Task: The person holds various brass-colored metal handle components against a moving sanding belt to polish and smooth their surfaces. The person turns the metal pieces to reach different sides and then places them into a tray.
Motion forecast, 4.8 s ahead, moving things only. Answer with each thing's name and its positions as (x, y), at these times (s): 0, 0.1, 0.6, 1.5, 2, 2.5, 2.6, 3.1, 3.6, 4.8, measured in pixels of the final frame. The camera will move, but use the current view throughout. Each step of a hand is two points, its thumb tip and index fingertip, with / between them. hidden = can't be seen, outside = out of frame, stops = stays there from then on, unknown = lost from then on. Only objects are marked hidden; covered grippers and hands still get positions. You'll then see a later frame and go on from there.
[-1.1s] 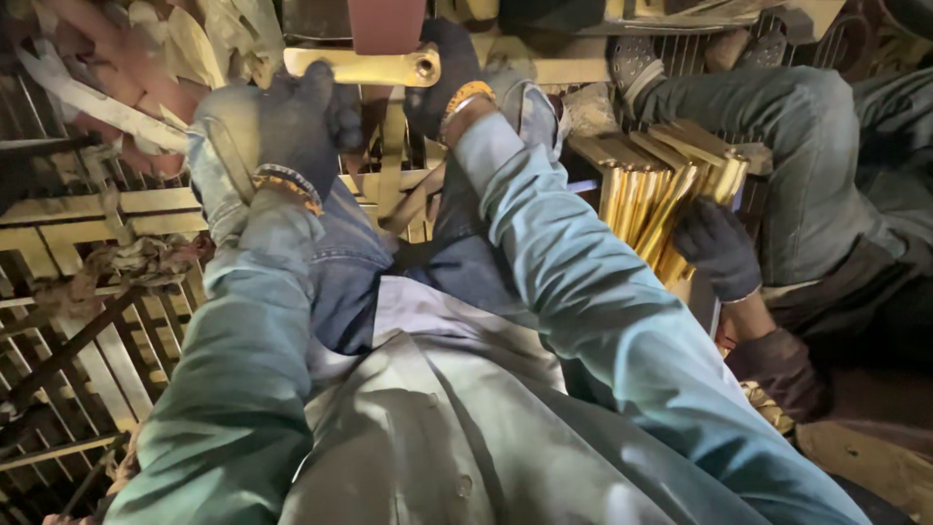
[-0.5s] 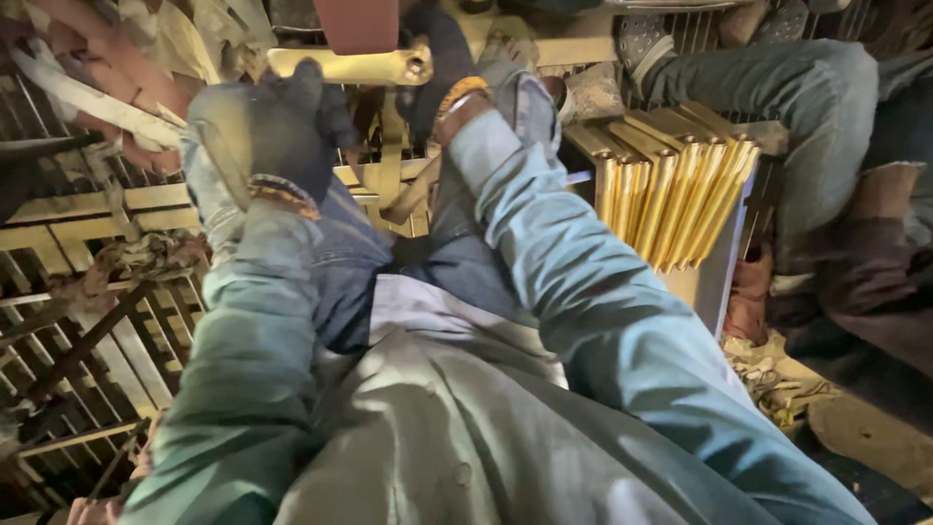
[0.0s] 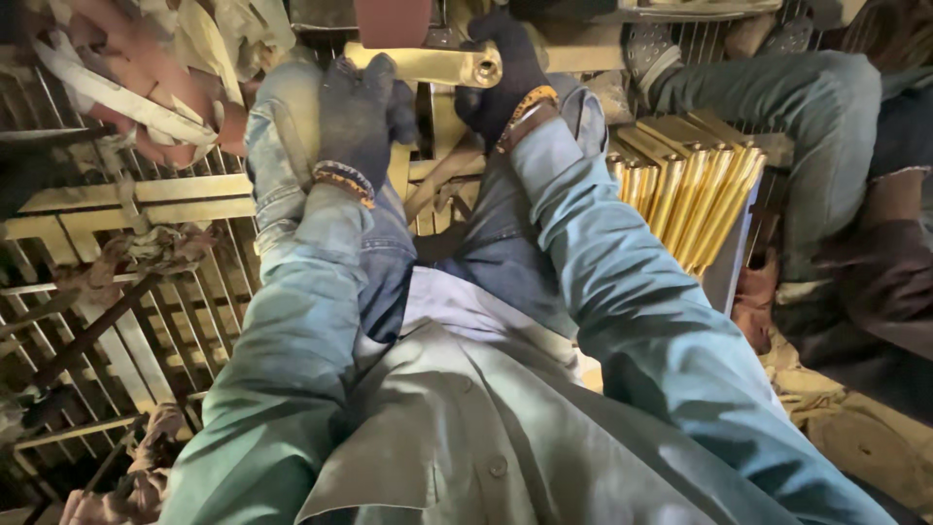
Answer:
brass handle with angled arms: (442, 66) (445, 71) (510, 167) (486, 171) (506, 140) (509, 108) (507, 103) (497, 125) (531, 92) (524, 169)
left hand: (383, 58)/(389, 68) (387, 63)/(389, 76) (359, 127)/(383, 105) (379, 110)/(384, 102) (372, 104)/(391, 109) (383, 107)/(403, 104) (379, 98)/(399, 105) (375, 113)/(383, 110) (396, 126)/(402, 114) (353, 111)/(381, 103)
right hand: (466, 85)/(475, 34) (471, 86)/(479, 38) (507, 164)/(498, 149) (438, 184)/(431, 185) (446, 178)/(452, 164) (474, 132)/(475, 140) (468, 123)/(471, 148) (451, 129)/(468, 105) (471, 115)/(480, 108) (444, 187)/(449, 161)

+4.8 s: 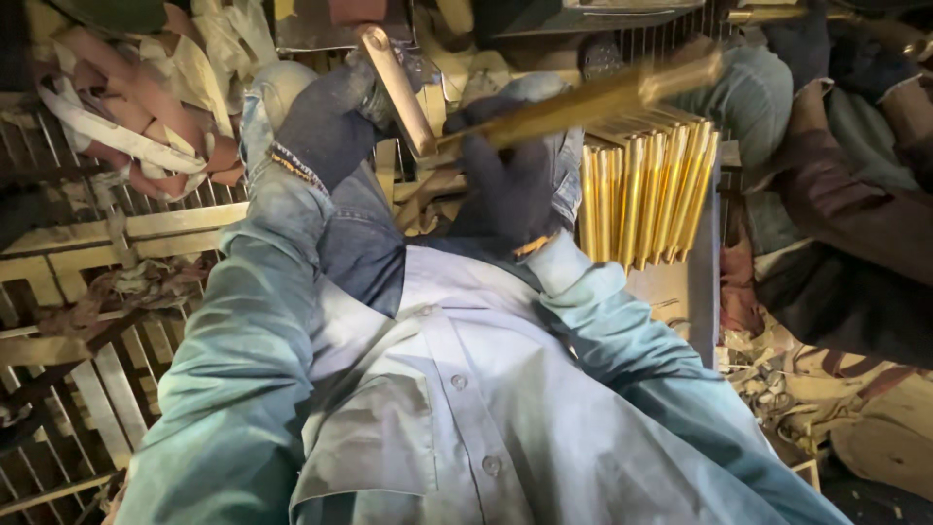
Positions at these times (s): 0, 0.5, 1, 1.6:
brass handle with angled arms: (539, 120) (421, 37) (430, 26) (495, 25)
left hand: (374, 81)/(399, 74) (362, 49)/(394, 54) (364, 53)/(398, 68) (330, 48)/(363, 34)
right hand: (470, 132)/(472, 110) outside outside (454, 65)/(465, 31)

